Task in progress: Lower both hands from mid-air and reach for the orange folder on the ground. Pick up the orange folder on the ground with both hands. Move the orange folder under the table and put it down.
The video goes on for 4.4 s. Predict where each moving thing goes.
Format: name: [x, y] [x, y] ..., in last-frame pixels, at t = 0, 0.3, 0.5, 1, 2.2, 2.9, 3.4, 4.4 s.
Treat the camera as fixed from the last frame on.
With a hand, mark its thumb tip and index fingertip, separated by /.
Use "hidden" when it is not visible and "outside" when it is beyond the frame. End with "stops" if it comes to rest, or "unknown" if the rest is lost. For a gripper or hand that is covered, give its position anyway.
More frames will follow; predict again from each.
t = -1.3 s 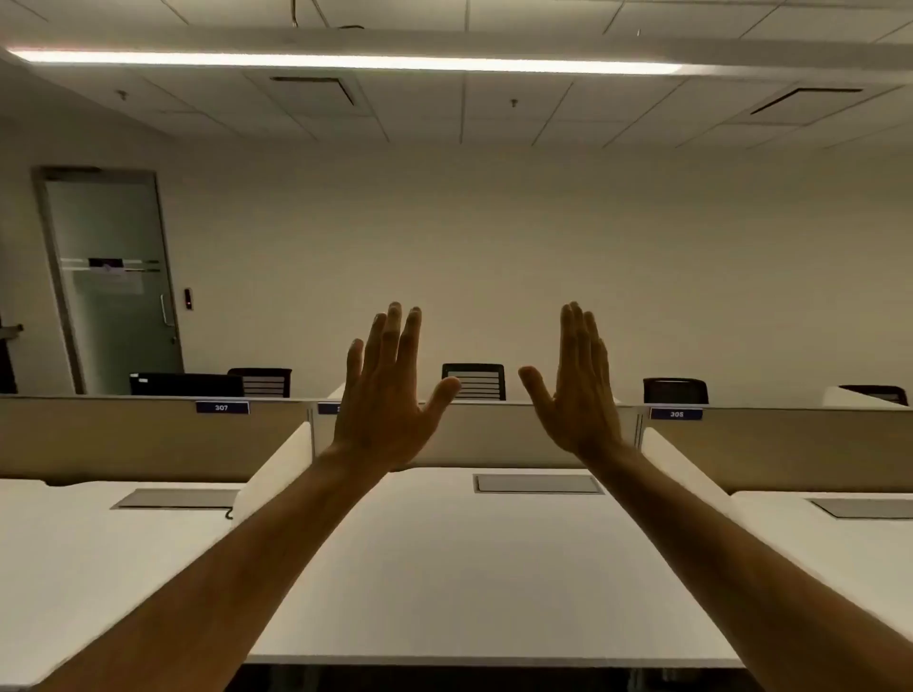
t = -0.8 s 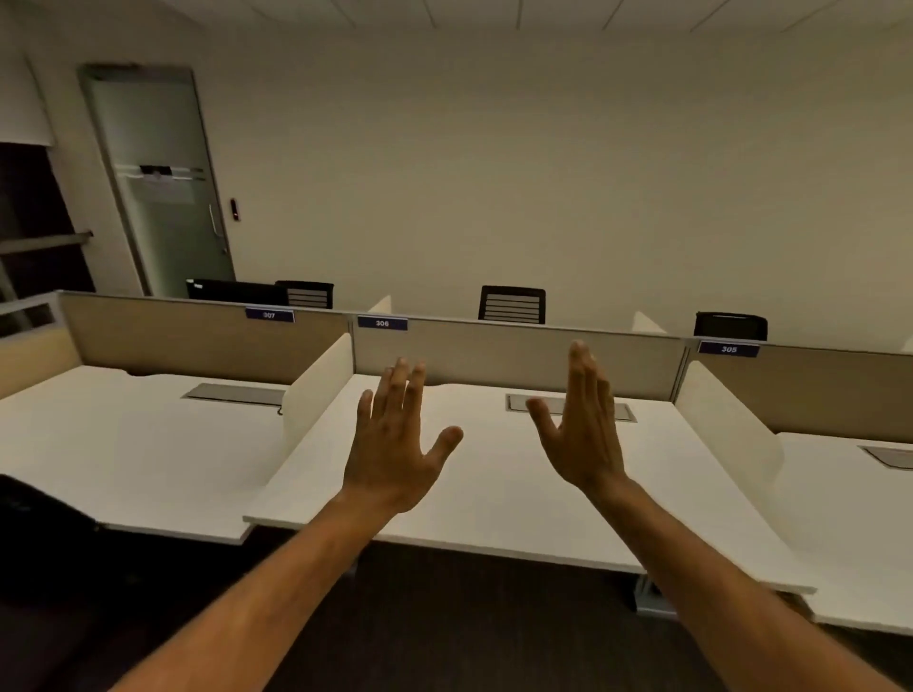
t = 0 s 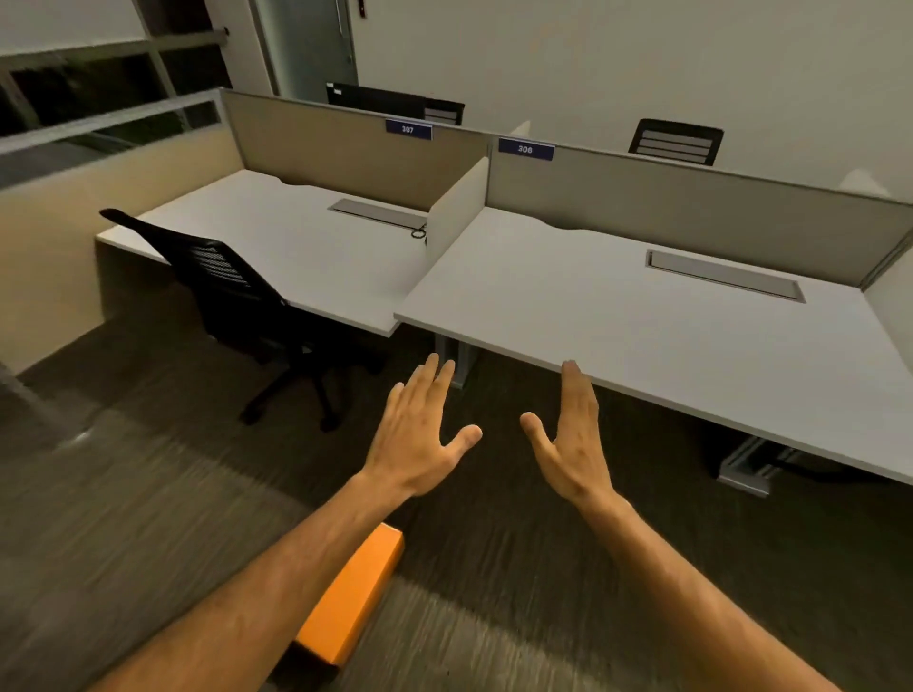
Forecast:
orange box folder: [347, 592] [347, 592] [347, 592] [347, 592] [347, 592] [369, 582] [423, 551] [446, 544]
left hand: [473, 430]/[443, 361] [394, 489]/[367, 416] [364, 508]/[338, 442] [324, 516]/[297, 475] [314, 589]/[306, 567] [324, 603]/[303, 584] [379, 561]/[362, 539] [404, 568]/[388, 553]
right hand: [521, 414]/[565, 363] [439, 467]/[483, 415] [403, 490]/[446, 439] [370, 494]/[396, 458] [361, 595]/[378, 580] [374, 606]/[387, 580] [432, 575]/[443, 548] [456, 566]/[467, 563]

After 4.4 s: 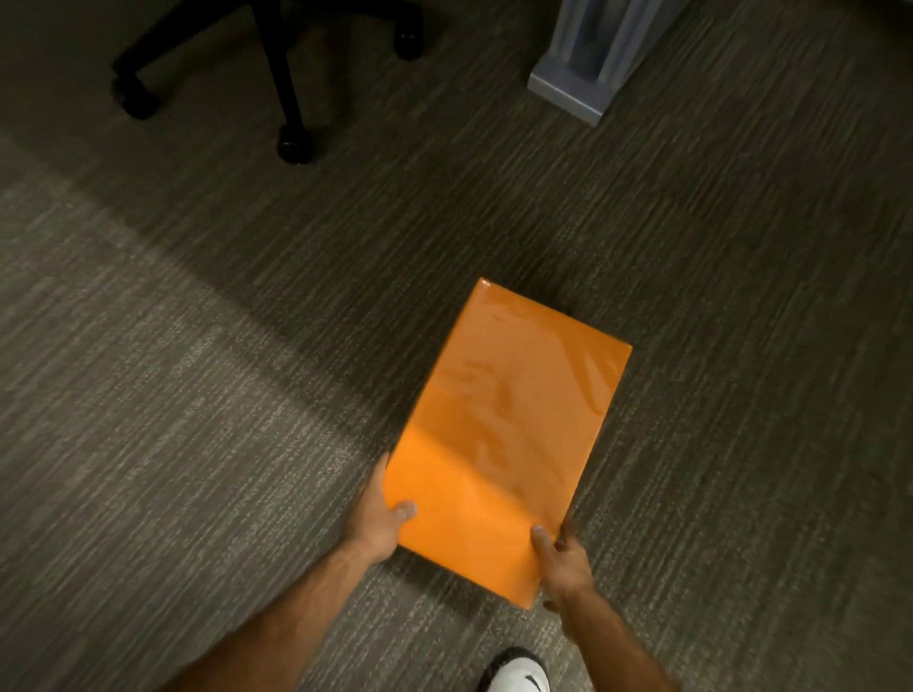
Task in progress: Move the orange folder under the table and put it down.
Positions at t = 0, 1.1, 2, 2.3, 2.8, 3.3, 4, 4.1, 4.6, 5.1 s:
orange box folder: [508, 438] [670, 212] [677, 174] [676, 173] [668, 147] [674, 118] stops
left hand: [413, 505]/[384, 455] [538, 293]/[527, 248] [618, 210]/[615, 157] [603, 245]/[615, 163] [602, 212]/[612, 135] [611, 180]/[621, 107] [615, 173]/[622, 101] [617, 171]/[624, 99] [621, 165]/[623, 119] [604, 180]/[614, 135]
right hand: [536, 525]/[557, 511] [693, 329]/[721, 295] unknown

